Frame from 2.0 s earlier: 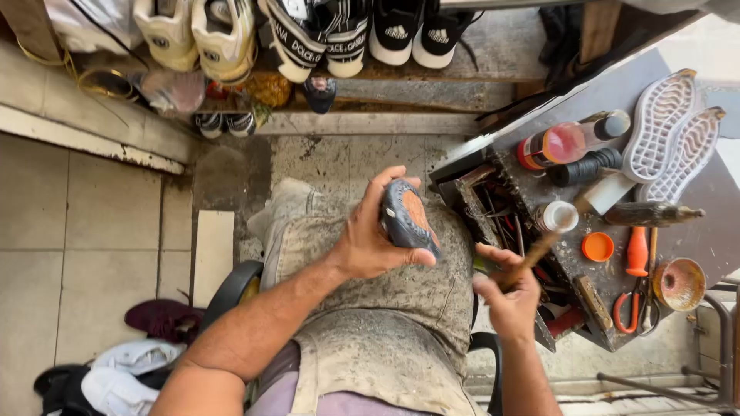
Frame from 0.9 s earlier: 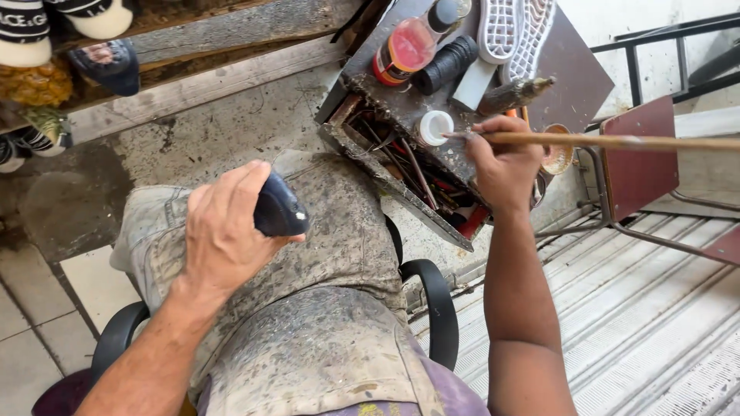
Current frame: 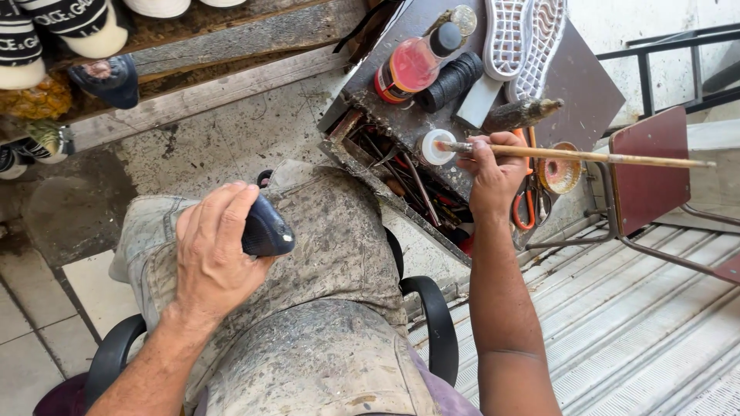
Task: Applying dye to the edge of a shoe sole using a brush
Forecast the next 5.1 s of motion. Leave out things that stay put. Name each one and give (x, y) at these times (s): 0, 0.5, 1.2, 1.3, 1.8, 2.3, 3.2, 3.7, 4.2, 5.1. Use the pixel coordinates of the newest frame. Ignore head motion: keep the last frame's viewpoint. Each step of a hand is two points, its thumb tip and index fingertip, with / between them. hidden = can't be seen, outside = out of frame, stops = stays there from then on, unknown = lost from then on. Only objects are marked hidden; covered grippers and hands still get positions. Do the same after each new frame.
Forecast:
navy shoe with orange sole: (265, 226) (269, 236) (222, 261) (222, 263) (222, 269) (232, 270) (249, 270) (256, 273) (253, 265) (223, 260)
long wooden-handled brush: (575, 156) (521, 196) (447, 267) (448, 267) (442, 281) (445, 291) (443, 273) (438, 273) (442, 308) (443, 317)
left hand: (288, 243)/(255, 190) (272, 245)/(258, 201) (244, 266)/(264, 227) (241, 266)/(263, 229) (243, 269)/(263, 235) (249, 272)/(263, 232) (254, 268)/(257, 252) (289, 279)/(260, 260) (279, 259)/(264, 238) (242, 268)/(266, 233)
right hand: (481, 140)/(494, 138) (534, 168)/(494, 169) (357, 275)/(371, 259) (355, 274)/(373, 259) (345, 282)/(366, 273) (349, 292)/(370, 282) (354, 297)/(372, 275) (347, 290)/(364, 272) (342, 302)/(366, 291) (341, 296)/(362, 289)

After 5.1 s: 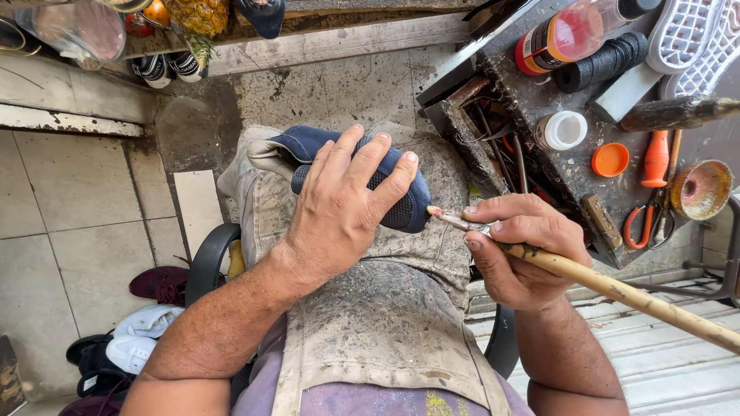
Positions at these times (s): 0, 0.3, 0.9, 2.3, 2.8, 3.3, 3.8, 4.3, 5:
navy shoe with orange sole: (363, 176) (364, 180) (368, 194) (401, 219) (405, 219) (402, 214) (405, 208) (399, 184) (408, 188)
long wooden-handled brush: (590, 278) (588, 274) (592, 264) (622, 312) (617, 353) (613, 295) (612, 271) (623, 241) (563, 336)
left hand: (376, 188)/(410, 160) (380, 189)/(410, 161) (386, 224)/(409, 164) (397, 279)/(439, 184) (399, 281)/(442, 181) (407, 273)/(442, 174) (414, 231)/(434, 162) (414, 192)/(423, 166) (426, 199)/(423, 165)
right hand: (473, 235)/(497, 233) (468, 236)/(491, 235) (478, 241)/(495, 239) (491, 269)/(510, 272) (481, 284)/(500, 289) (481, 277)/(511, 268) (490, 260)/(528, 242) (499, 236)/(537, 222) (453, 266)/(495, 273)

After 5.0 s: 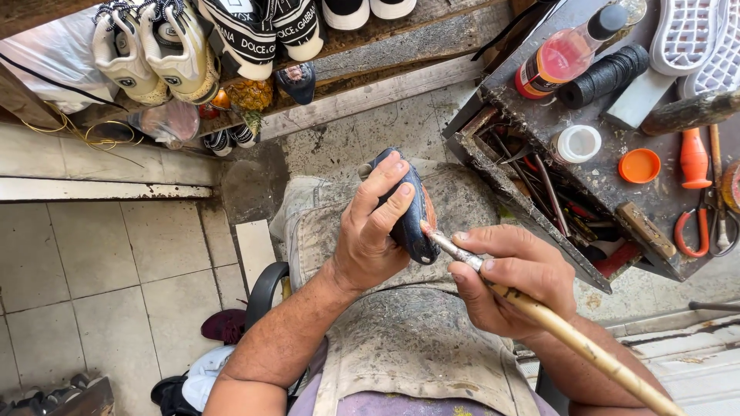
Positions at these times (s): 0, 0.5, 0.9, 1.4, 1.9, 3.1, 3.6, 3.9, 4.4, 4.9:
navy shoe with orange sole: (409, 208) (410, 209) (414, 215) (402, 211) (403, 212) (369, 208) (375, 211) (375, 213) (385, 218) (419, 228)
long wooden-handled brush: (555, 324) (585, 274) (588, 210) (583, 260) (582, 241) (575, 249) (577, 234) (576, 234) (570, 241) (596, 272)
left hand: (429, 217)/(415, 187) (411, 212)/(406, 189) (431, 225)/(415, 201) (424, 222)/(413, 191) (422, 221)/(415, 189) (392, 212)/(412, 187) (388, 217)/(415, 187) (389, 215)/(416, 189) (397, 242)/(421, 193) (411, 278)/(446, 196)
right hand: (452, 269)/(487, 272) (476, 269)/(510, 258) (486, 223)/(519, 204) (482, 257)/(523, 245) (486, 243)/(521, 230) (467, 240)/(498, 231) (471, 236)/(502, 224) (469, 236)/(500, 226) (468, 247)/(499, 236) (474, 264)/(511, 262)

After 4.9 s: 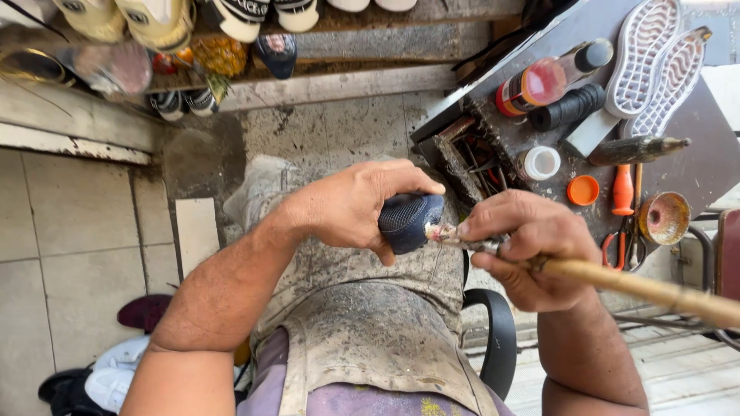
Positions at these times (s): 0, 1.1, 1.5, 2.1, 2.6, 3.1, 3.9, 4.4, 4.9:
navy shoe with orange sole: (408, 221) (378, 225) (378, 214) (400, 219) (403, 227) (400, 229) (369, 210) (380, 209) (423, 188)
long wooden-handled brush: (590, 273) (664, 182) (684, 190) (611, 210) (591, 195) (584, 197) (611, 189) (592, 114) (604, 221)
left hand: (394, 269)/(438, 192) (357, 181)/(398, 186) (360, 171)/(384, 151) (408, 188)/(423, 147) (414, 218)/(431, 169) (412, 216)/(431, 169) (355, 190)/(372, 146) (370, 196)/(380, 153) (420, 232)/(435, 167)
right hand: (476, 258)/(510, 259) (555, 162)/(562, 160) (582, 166)/(603, 162) (545, 216)/(579, 196) (492, 194)/(511, 183) (488, 197)/(510, 189) (558, 185)/(563, 185) (537, 159)/(578, 153) (509, 225)/(533, 208)

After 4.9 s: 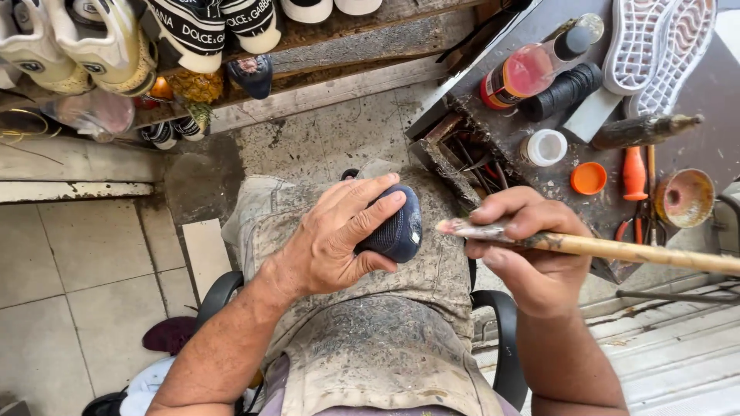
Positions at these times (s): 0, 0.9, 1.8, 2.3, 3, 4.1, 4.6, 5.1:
navy shoe with orange sole: (388, 222) (351, 221) (380, 253) (371, 271) (370, 272) (357, 255) (351, 249) (358, 255)
long wooden-handled brush: (592, 247) (560, 261) (565, 255) (573, 285) (571, 272) outside (723, 167) (679, 186)
left hand: (391, 270)/(399, 198) (392, 261)/(394, 217) (375, 279)/(400, 219) (371, 265)/(413, 204) (360, 238)/(393, 201) (336, 212)/(378, 199) (329, 202)/(351, 177) (338, 209)/(356, 188)
right hand: (487, 255)/(511, 235) (448, 252)/(471, 243) (453, 270)/(475, 257) (453, 275)/(471, 267) (424, 268)/(444, 269) (605, 161)/(608, 151) (577, 151)/(591, 142) (601, 149)/(605, 156)

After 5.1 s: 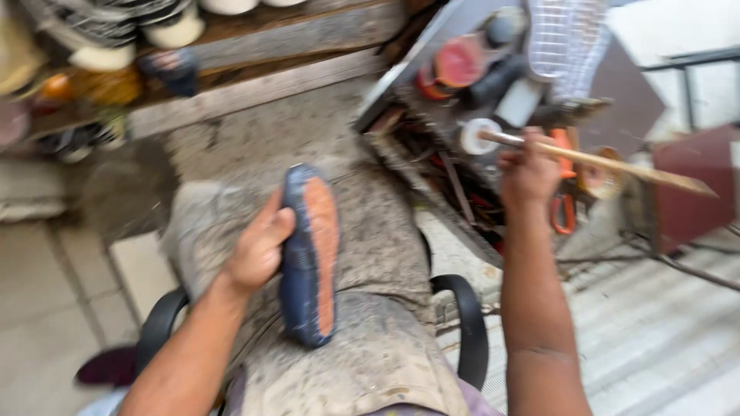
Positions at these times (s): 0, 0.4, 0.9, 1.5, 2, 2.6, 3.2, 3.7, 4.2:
navy shoe with orange sole: (309, 255) (322, 260) (318, 265) (313, 266) stops
long wooden-handled brush: (595, 162) (500, 201) (473, 175) (451, 208) (440, 214) (448, 242) (459, 162) (457, 183) (438, 202)
left hand: (283, 209)/(301, 185) (315, 221)/(331, 182) (328, 226)/(338, 187) (329, 217)/(339, 181) (330, 216)/(340, 180) (329, 223)/(339, 184) (329, 222)/(340, 181) (329, 221)/(341, 182) (333, 223)/(345, 186)
right hand: (530, 133)/(534, 139) (432, 223)/(443, 196) (383, 199)/(401, 188) (361, 227)/(383, 216) (352, 253)/(368, 243) (351, 252)/(372, 247) (378, 181)/(404, 166) (366, 207)/(394, 195) (351, 246)/(367, 233)

